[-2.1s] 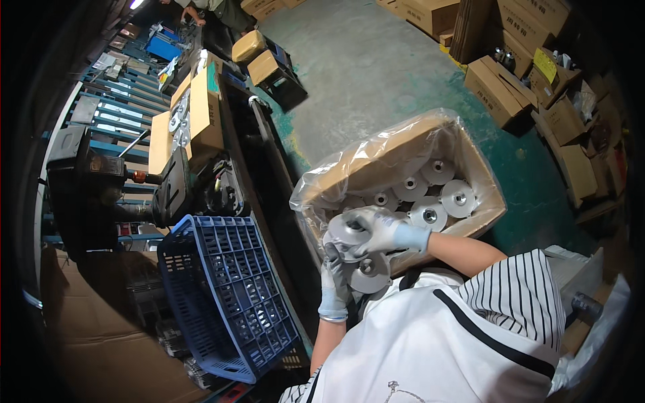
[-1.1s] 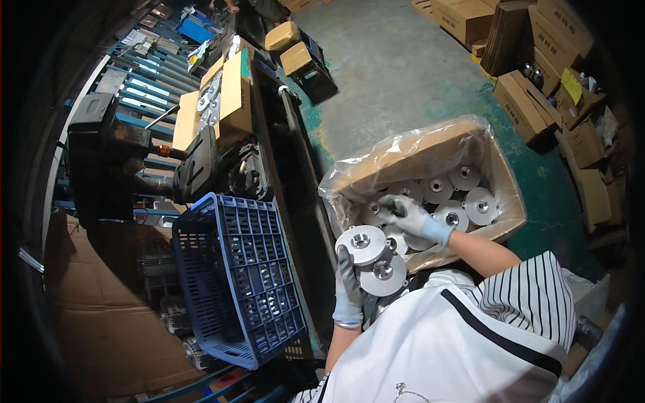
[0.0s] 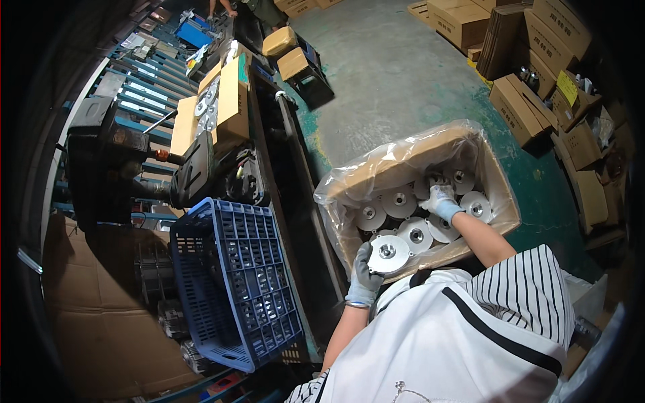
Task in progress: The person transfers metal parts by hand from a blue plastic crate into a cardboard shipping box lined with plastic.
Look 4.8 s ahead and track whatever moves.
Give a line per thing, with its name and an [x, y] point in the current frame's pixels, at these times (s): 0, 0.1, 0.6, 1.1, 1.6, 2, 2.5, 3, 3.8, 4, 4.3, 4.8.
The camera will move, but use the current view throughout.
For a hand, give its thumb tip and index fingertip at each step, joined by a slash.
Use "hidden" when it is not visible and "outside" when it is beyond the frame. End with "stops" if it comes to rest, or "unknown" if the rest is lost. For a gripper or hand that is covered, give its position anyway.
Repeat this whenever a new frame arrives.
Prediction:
round silver metal end cover: [388, 254] [387, 254] [396, 243] [421, 226] [458, 175] stops
round silver metal end cover: hidden hidden hidden hidden hidden hidden hidden hidden hidden [226, 223] [196, 232] [225, 225]
left hand: [378, 260]/[377, 244] [377, 259]/[375, 244] [389, 248]/[389, 235] [419, 235]/[416, 221] [399, 218]/[408, 216] [398, 220]/[407, 218] [401, 224]/[409, 218] [209, 292]/[208, 285] [257, 236]/[244, 229] [254, 241]/[239, 232] [241, 247]/[233, 234] [215, 258]/[219, 253]
right hand: [419, 206]/[430, 174] [416, 203]/[430, 171] [400, 236]/[403, 209] [411, 247]/[415, 215] [459, 194]/[448, 169] [459, 194]/[451, 168] [430, 213]/[425, 182] [294, 233]/[275, 214] [237, 223]/[241, 217] [221, 224]/[226, 216] [199, 216]/[201, 207] [243, 209]/[245, 213]

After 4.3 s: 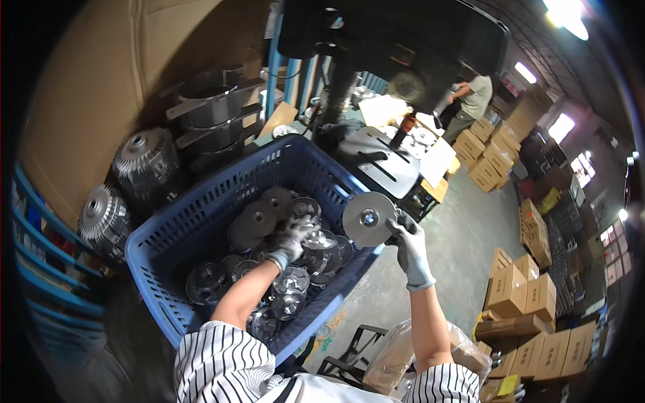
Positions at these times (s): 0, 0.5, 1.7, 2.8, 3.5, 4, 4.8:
round silver metal end cover: [369, 219] [420, 277] [422, 374] hidden hidden [398, 377] [398, 377]
round silver metal end cover: hidden [298, 212] [431, 289] [464, 383] [465, 389] [427, 386] [430, 389]
round silver metal end cover: hidden [285, 235] [374, 269] [420, 374] [429, 374] [415, 359] [416, 361]
round silver metal end cover: hidden [270, 194] [358, 260] [408, 362] [416, 364] [394, 358] [396, 358]
left hand: [304, 240]/[317, 226] [274, 209]/[280, 209] [325, 307]/[359, 269] [409, 372]/[410, 367] [413, 372]/[417, 371] [394, 369]/[396, 360] [395, 370]/[399, 359]
right hand: [391, 220]/[389, 211] [431, 285]/[427, 288] [423, 375]/[427, 364] [438, 371]/[432, 362] [449, 377]/[443, 372] [418, 377]/[416, 371] [392, 396]/[407, 371]

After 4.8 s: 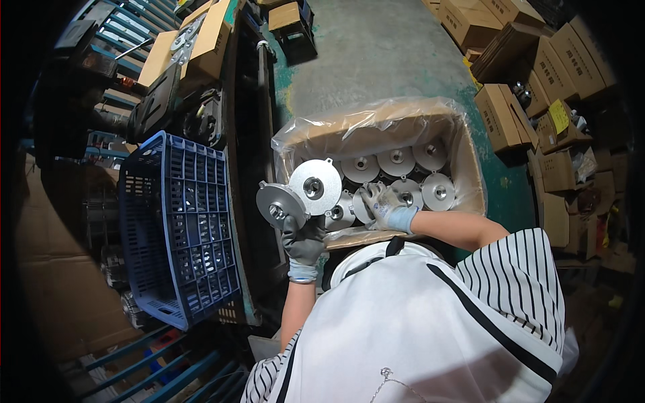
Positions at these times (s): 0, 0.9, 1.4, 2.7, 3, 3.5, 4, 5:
round silver metal end cover: [314, 187] [291, 193] [297, 192] [409, 197] stops
round silver metal end cover: [280, 207] [264, 217] [267, 214] [304, 193] [342, 181] [417, 178] [424, 180] [440, 193]
left hand: [286, 220]/[296, 201] [272, 231]/[273, 206] [273, 229]/[279, 205] [307, 206]/[317, 193] [339, 208]/[348, 195] [409, 209]/[409, 196] [419, 216]/[419, 189] [391, 226]/[384, 181]
right hand: [371, 231]/[364, 191] [352, 229]/[333, 197] [348, 229]/[328, 196] [423, 189]/[421, 178] [396, 181]/[403, 151] [396, 195]/[420, 157] [412, 198]/[426, 171] [427, 213]/[441, 169]

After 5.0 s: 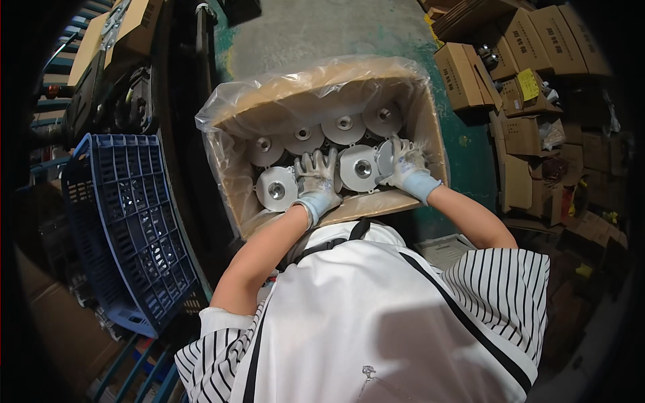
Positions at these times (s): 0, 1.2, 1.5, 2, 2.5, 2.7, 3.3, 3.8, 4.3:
left hand: [341, 198]/[331, 150] [378, 193]/[365, 143] [373, 194]/[358, 140] unknown
right hand: [381, 183]/[397, 134] [382, 184]/[397, 142] [384, 184]/[399, 141] [352, 194]/[356, 146] [355, 195]/[352, 141] [355, 195]/[353, 142] [383, 181]/[394, 130] [385, 180]/[395, 126] [331, 159]/[340, 113]

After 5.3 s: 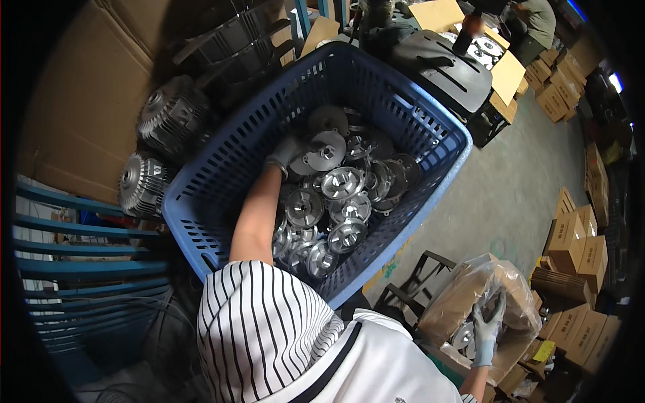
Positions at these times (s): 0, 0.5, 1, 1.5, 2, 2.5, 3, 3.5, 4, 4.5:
round silver metal end cover: [350, 209] [350, 209] [350, 209] [350, 209] [347, 199] [338, 173] [499, 299] [468, 290] [467, 295] [464, 295]
round silver metal end cover: [326, 150] [317, 149] [291, 190] [268, 231] [273, 235] [259, 225] [259, 221] [260, 217] [264, 216] hidden
round silver metal end cover: [305, 159] [302, 167] [275, 207] [244, 231] [253, 240] [240, 236] [241, 234] [242, 231] [244, 228] hidden
left hand: [319, 147]/[312, 129] [299, 146]/[306, 146] [282, 182]/[292, 183] [268, 224]/[271, 211] [258, 218]/[250, 215] [234, 211]/[226, 207] [317, 172]/[308, 165] [337, 171]/[329, 161] [329, 176]/[322, 167] [286, 191]/[282, 184]
right hand: [476, 310]/[503, 293] [472, 315]/[498, 301] [469, 312]/[496, 295] [445, 259]/[471, 225] [343, 193]/[340, 184] [361, 172]/[362, 144] [507, 312]/[513, 303] [479, 291]/[473, 295] [452, 299]/[466, 292] [446, 298]/[460, 292]

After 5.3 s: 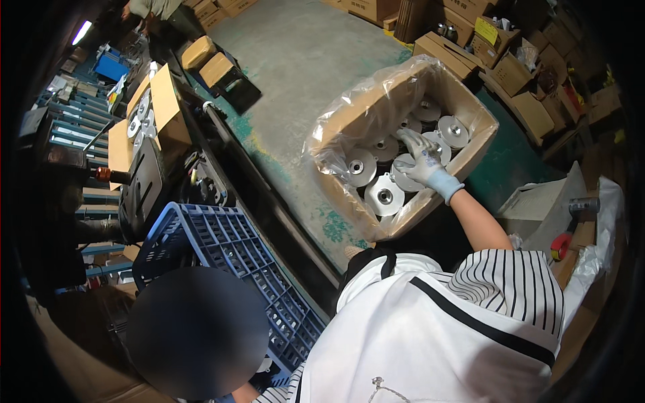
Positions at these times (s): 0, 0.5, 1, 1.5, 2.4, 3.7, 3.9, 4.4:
round silver metal end cover: hidden [220, 353] [311, 248] [413, 166] [379, 151] stops
round silver metal end cover: hidden [241, 371] [341, 272] [417, 201] [413, 221] [402, 177] [398, 181] [410, 160]
round silver metal end cover: hidden hidden [286, 212] [389, 151] [379, 174] [407, 127] [404, 128] [413, 114]
left hand: [239, 344]/[236, 341] [216, 368]/[208, 360] [301, 268]/[291, 246] [397, 172]/[379, 167] [379, 210]/[375, 197] [389, 192]/[384, 181] [375, 194]/[380, 182] [401, 171]/[395, 162]
right hand: [398, 165]/[401, 132] [371, 196]/[358, 171] [382, 172]/[349, 182] [430, 183]/[409, 139] [390, 169]/[384, 146] [411, 151]/[402, 129] [410, 152]/[401, 131] [428, 160]/[407, 131]

